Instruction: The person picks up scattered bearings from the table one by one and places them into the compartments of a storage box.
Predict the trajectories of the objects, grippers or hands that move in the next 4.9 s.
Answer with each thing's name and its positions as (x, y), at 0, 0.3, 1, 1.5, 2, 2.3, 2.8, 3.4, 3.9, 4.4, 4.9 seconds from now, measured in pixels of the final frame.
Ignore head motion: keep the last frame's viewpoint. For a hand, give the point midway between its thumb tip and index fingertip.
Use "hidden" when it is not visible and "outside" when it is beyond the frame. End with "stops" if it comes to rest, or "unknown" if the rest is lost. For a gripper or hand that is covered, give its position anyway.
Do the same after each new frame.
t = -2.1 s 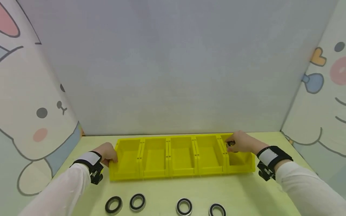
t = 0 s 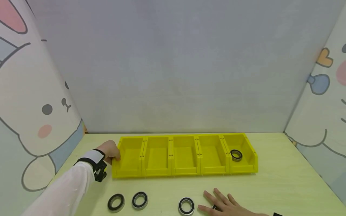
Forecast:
black and silver ring bearing: (218, 209) (215, 211) (219, 203) (212, 159) (209, 154) (208, 156) stops
right hand: (198, 205) (200, 203) (208, 196) (204, 158) (201, 153) (200, 154) (199, 155) (175, 173) (172, 206) (174, 202) (174, 195)

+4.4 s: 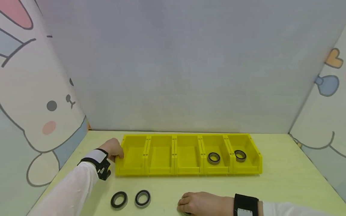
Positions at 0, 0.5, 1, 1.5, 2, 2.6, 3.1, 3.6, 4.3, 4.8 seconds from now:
black and silver ring bearing: (187, 204) (185, 203) (184, 157) (182, 155) (182, 158) (186, 156) stops
black and silver ring bearing: (143, 199) (143, 199) (143, 199) (143, 199) (143, 199) (143, 199) (143, 199) (143, 199) (140, 202) (152, 174)
right hand: (177, 201) (177, 195) (176, 156) (179, 153) (178, 154) (165, 143) (133, 183) (134, 199) (139, 195) (152, 171)

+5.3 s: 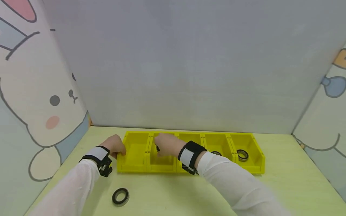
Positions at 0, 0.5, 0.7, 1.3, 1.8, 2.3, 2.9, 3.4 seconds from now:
black and silver ring bearing: (120, 196) (120, 196) (120, 196) (120, 196) (120, 196) (120, 196) (116, 198) (127, 174)
right hand: (157, 148) (157, 149) (157, 148) (135, 146) (109, 196) (115, 205) (121, 198) (132, 170)

